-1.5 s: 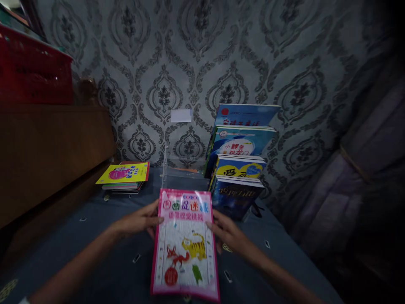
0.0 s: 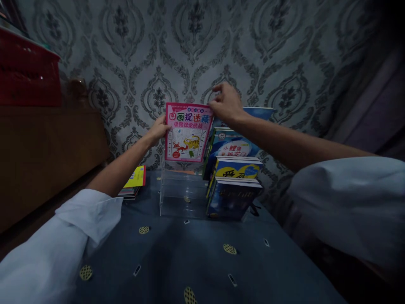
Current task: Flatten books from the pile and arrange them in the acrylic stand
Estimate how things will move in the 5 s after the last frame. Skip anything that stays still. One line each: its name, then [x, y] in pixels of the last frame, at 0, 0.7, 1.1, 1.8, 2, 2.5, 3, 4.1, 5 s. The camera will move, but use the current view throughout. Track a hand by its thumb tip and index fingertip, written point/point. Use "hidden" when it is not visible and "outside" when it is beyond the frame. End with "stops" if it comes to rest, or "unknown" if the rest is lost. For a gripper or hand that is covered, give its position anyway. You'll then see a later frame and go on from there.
yellow workbook with red stripe: [134, 177] [134, 177] [134, 177] [134, 177] [134, 177] [117, 187] [131, 253] [176, 272] [179, 267]
left hand: [172, 129]/[175, 119] [175, 132]/[176, 125] [178, 134]/[178, 127] [160, 134]/[159, 133] [151, 174]/[147, 167] [135, 190]/[139, 182] outside/[136, 282] outside/[174, 294] [161, 240]/[162, 227]
right hand: [210, 103]/[208, 95] [206, 108]/[199, 110] [203, 117]/[194, 117] [202, 130]/[192, 128] [201, 147]/[188, 148] [198, 210]/[185, 210] [174, 245]/[166, 234] outside/[186, 283] [193, 265]/[189, 242]

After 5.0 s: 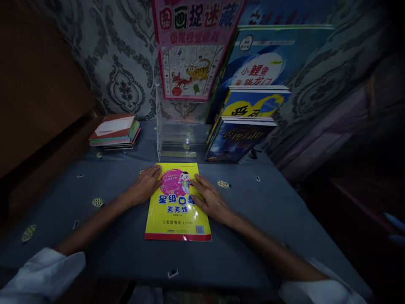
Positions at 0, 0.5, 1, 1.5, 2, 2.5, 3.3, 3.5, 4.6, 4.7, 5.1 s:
left hand: [162, 180]/[163, 170] [177, 176]/[181, 168] [192, 176]/[202, 168] [188, 176]/[195, 169] [158, 175]/[160, 168] [159, 176]/[161, 168] [155, 174]/[161, 168] [153, 172]/[161, 165] [158, 177]/[165, 170] [161, 198]/[174, 189] unknown
right hand: [190, 196]/[188, 181] [190, 191]/[188, 178] [191, 191]/[187, 178] [191, 185]/[190, 171] [191, 178]/[191, 166] [194, 187]/[192, 174] [180, 205]/[176, 184] [159, 189]/[156, 174] [179, 246]/[173, 217] stops

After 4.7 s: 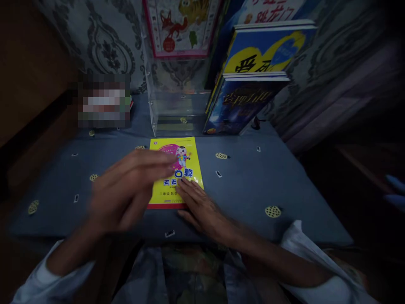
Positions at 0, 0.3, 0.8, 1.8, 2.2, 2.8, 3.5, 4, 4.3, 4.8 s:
yellow workbook with red stripe: [174, 170] [174, 170] [174, 170] [174, 170] [174, 170] [174, 170] [174, 170] [174, 170] [174, 183] [186, 209]
right hand: [177, 211]/[171, 188] [178, 210]/[172, 189] [181, 208]/[172, 190] [180, 207]/[173, 191] [179, 206]/[173, 191] [177, 206]/[171, 191] [183, 157]/[181, 146] [190, 208]/[182, 186] [195, 238]/[186, 208] [231, 245]/[211, 237]

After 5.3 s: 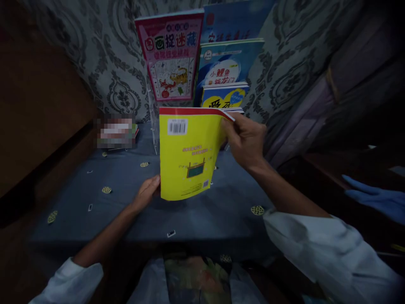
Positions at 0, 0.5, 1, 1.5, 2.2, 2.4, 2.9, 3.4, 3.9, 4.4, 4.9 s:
yellow workbook with red stripe: [190, 154] [184, 181] [188, 181] stops
left hand: [162, 176]/[173, 177] [167, 195]/[164, 180] [171, 177]/[171, 168] [176, 172]/[173, 164] [180, 172]/[175, 164] [179, 172]/[175, 163] [179, 173]/[175, 162] [192, 175]/[191, 160] [206, 193]/[211, 177] [211, 224]/[225, 203] [208, 218]/[217, 206]
right hand: [222, 119]/[213, 120] [194, 155]/[194, 161] [196, 156]/[193, 156] [197, 157]/[192, 151] [182, 173]/[176, 165] [180, 177]/[177, 165] [196, 165]/[193, 158] [200, 160]/[193, 155] [199, 161]/[193, 155] [198, 163]/[193, 156] [197, 166]/[193, 158]

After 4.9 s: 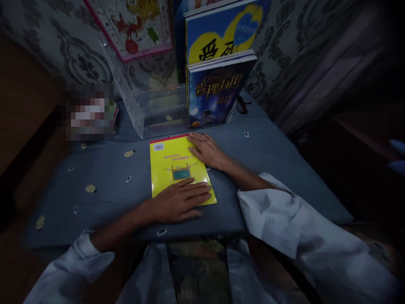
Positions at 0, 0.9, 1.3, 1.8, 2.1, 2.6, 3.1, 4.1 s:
yellow workbook with red stripe: [179, 170] [179, 170] [177, 171] [156, 178] [152, 177] [151, 175] [153, 176] [178, 176]
left hand: [201, 214]/[213, 197] [159, 171]/[167, 159] [160, 170]/[167, 159] [153, 178]/[159, 168] [151, 207]/[153, 189] [144, 219]/[149, 209] [142, 215]/[146, 209] [169, 168]/[172, 159]
right hand: [189, 148]/[185, 139] [177, 214]/[165, 200] [197, 204]/[189, 185] [164, 228]/[154, 212] [162, 206]/[153, 203] [156, 198]/[151, 197] [169, 176]/[165, 168] [171, 231]/[163, 223]

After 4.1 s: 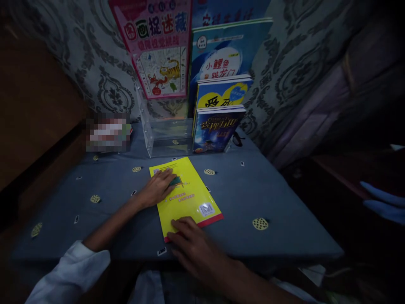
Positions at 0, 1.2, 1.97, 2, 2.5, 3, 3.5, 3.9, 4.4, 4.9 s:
left hand: [173, 186]/[176, 178] [159, 179]/[156, 167] [162, 179]/[155, 170] [162, 179]/[156, 170] [162, 179]/[157, 169] [173, 177]/[172, 167] [186, 168]/[192, 159] [186, 167]/[193, 160] [193, 176]/[199, 170] [209, 210]/[217, 205]
right hand: [172, 249]/[165, 240] [156, 178]/[150, 175] [167, 174]/[162, 168] [168, 174]/[163, 167] [181, 169]/[177, 162] [182, 168]/[178, 162] [190, 175]/[183, 165] [194, 191]/[190, 176] [210, 226]/[200, 192] [211, 224]/[211, 188]

